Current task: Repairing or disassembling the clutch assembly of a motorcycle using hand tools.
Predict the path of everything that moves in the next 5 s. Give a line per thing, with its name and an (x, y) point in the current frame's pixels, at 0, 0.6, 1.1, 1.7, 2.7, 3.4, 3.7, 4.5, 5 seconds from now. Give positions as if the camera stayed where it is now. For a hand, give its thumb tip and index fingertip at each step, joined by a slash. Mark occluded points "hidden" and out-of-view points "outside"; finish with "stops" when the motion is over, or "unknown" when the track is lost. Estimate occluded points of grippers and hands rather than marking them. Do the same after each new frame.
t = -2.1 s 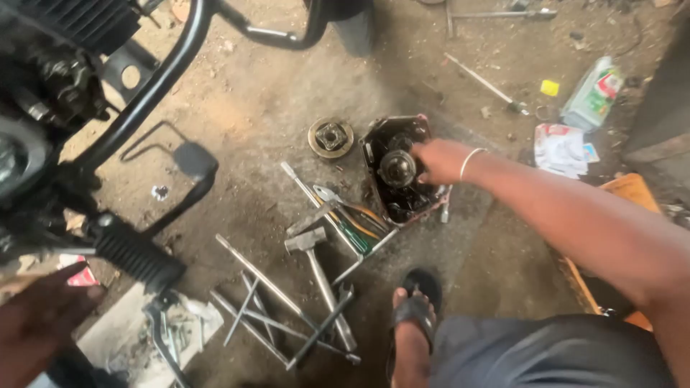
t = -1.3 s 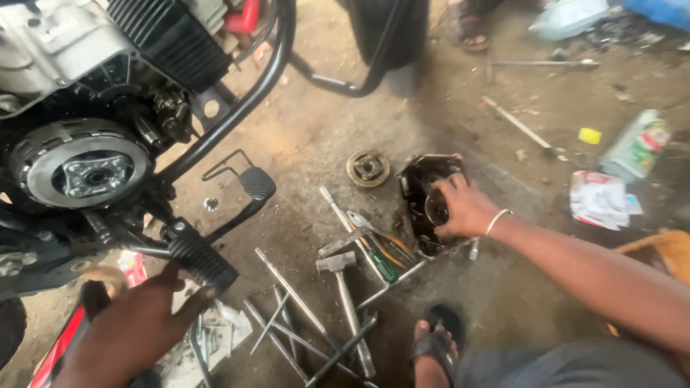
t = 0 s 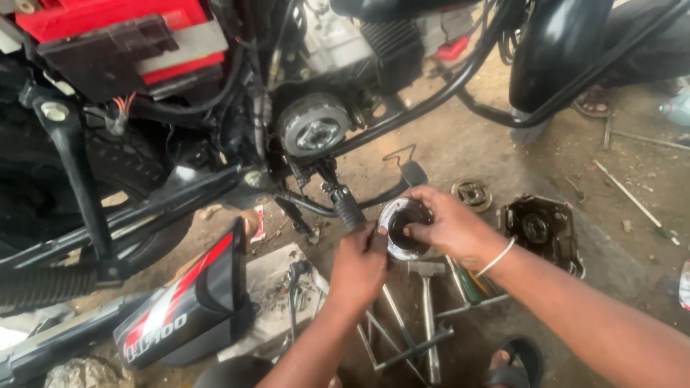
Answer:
round bronze metal rotor: (408, 227) (370, 169) (370, 167) (375, 161) (368, 150) (368, 148) (365, 146) (367, 145) (370, 143)
left hand: (384, 230)/(390, 237) (360, 172)/(362, 162) (358, 171)/(364, 162) (412, 189)/(399, 181) (368, 162)/(367, 162) (366, 156)/(379, 160) (363, 157)/(373, 159) (363, 153)/(354, 160) (361, 151)/(357, 157)
right hand: (405, 234)/(398, 206) (377, 161)/(367, 145) (373, 154)/(361, 140) (377, 155)/(366, 146) (384, 149)/(365, 130) (374, 146)/(371, 127) (372, 146)/(367, 127) (376, 144)/(378, 111) (375, 144)/(385, 125)

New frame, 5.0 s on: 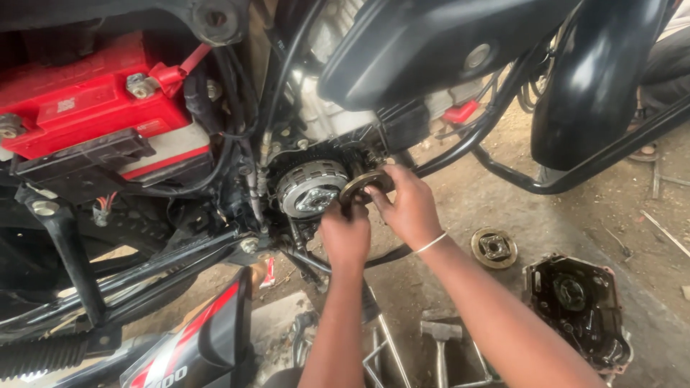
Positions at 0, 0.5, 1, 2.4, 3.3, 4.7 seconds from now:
left hand: (356, 197)/(353, 201) (357, 198)/(373, 208) (354, 194)/(373, 201) (332, 196)/(365, 199) (335, 197)/(367, 202) (335, 199)/(364, 193)
right hand: (369, 191)/(380, 171) (365, 195)/(371, 168) (366, 193)/(371, 188) (379, 207)/(368, 185) (380, 209)/(379, 201) (358, 197)/(370, 192)

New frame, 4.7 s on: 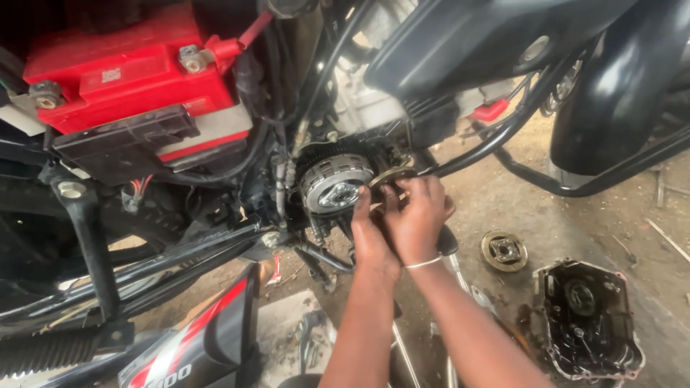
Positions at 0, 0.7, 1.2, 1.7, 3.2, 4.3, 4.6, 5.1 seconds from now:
round bronze metal rotor: (391, 182) (409, 145) stops
T-handle socket wrench with dark grip: (405, 358) (405, 358) (405, 358) (413, 340) (355, 278) (375, 257) (371, 272) (364, 284)
left hand: (361, 190)/(388, 186) (335, 336)/(322, 299) unknown
right hand: (383, 190)/(397, 185) (413, 235)/(421, 221) outside/(401, 374) (417, 369)/(420, 342) (386, 336)/(361, 307) (438, 337)/(410, 274) (400, 328)/(377, 284) (380, 327)/(388, 318)

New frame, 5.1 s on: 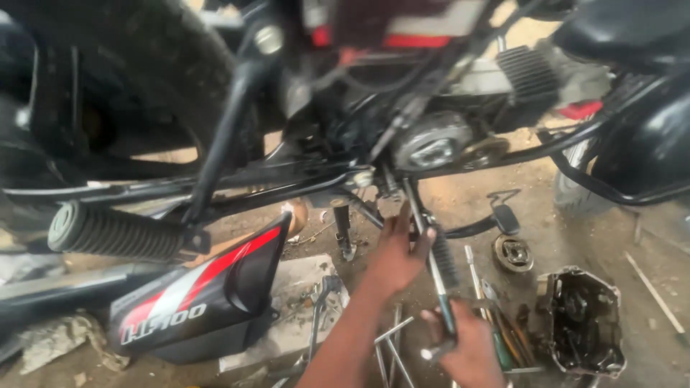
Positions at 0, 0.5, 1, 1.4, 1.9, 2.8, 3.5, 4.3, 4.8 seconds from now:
T-handle socket wrench with dark grip: (433, 269) (406, 259) (412, 294) outside (409, 371) (422, 362) stops
steel hammer with metal handle: (455, 335) (455, 335) (455, 335) (455, 335) (455, 335) (541, 331) outside outside (644, 316)
steel chisel: (379, 336) (379, 336) (379, 336) (379, 336) (379, 336) (424, 303) (475, 314) (542, 235) (526, 203)
left hand: (434, 232)/(404, 200) (458, 258)/(436, 251) (472, 247)/(432, 226) (381, 288)/(370, 279) (419, 329)/(407, 317) (459, 311)/(440, 286) (514, 329)/(507, 306) (601, 241)/(611, 232) (590, 205)/(602, 183)
right hand: (429, 316)/(438, 309) (429, 316)/(430, 296) (472, 362)/(470, 332) outside outside (543, 353)/(539, 357) outside outside (594, 302)/(603, 292)

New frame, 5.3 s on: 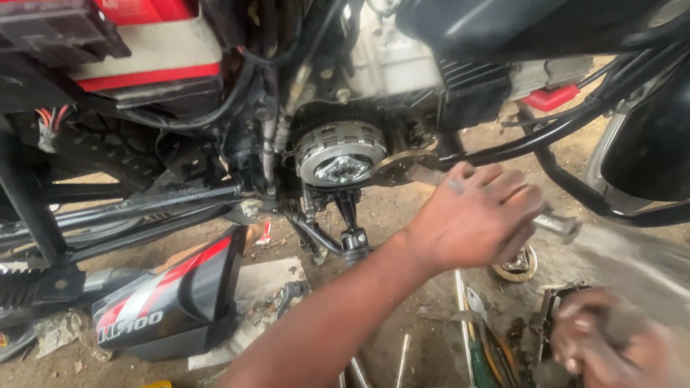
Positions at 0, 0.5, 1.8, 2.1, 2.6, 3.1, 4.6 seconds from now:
steel hammer with metal handle: (636, 291) (642, 266) (609, 322) (640, 328) (678, 270) (687, 282) hidden
steel chisel: (494, 202) (490, 202) (496, 206) (501, 194) (507, 193) (488, 208) (485, 234)
left hand: (530, 224)/(534, 203) (532, 222)/(536, 205) (539, 236)/(568, 197) (534, 217)/(557, 190) (521, 211)/(540, 185) (519, 230)/(545, 200) (540, 251)/(563, 228)
right hand: (585, 328)/(580, 326) (600, 315)/(596, 332) (602, 341)/(558, 339) (623, 354)/(569, 350) (676, 307)/(624, 327) outside unknown

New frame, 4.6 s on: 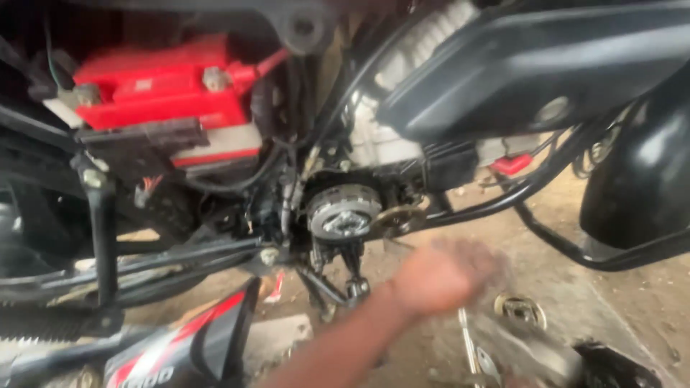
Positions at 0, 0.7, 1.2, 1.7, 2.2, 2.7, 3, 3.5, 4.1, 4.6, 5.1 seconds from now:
steel hammer with metal handle: hidden hidden (540, 318) (527, 298) (541, 342) (534, 317) (527, 313) (549, 374) (576, 344) (574, 358) (666, 351)
steel chisel: (447, 265) (443, 245) (447, 245) (445, 241) (445, 251) (438, 247) (438, 251) (435, 249) (456, 265) (450, 240) (447, 234)
left hand: (487, 274)/(501, 253) (480, 273)/(512, 246) (479, 261)/(504, 242) (481, 257)/(499, 243) (484, 275)/(500, 259) (462, 261)/(497, 236) (464, 263)/(476, 249) (464, 258)/(469, 251) (493, 280)/(496, 275) (494, 255)/(508, 231) (483, 241)/(496, 214)

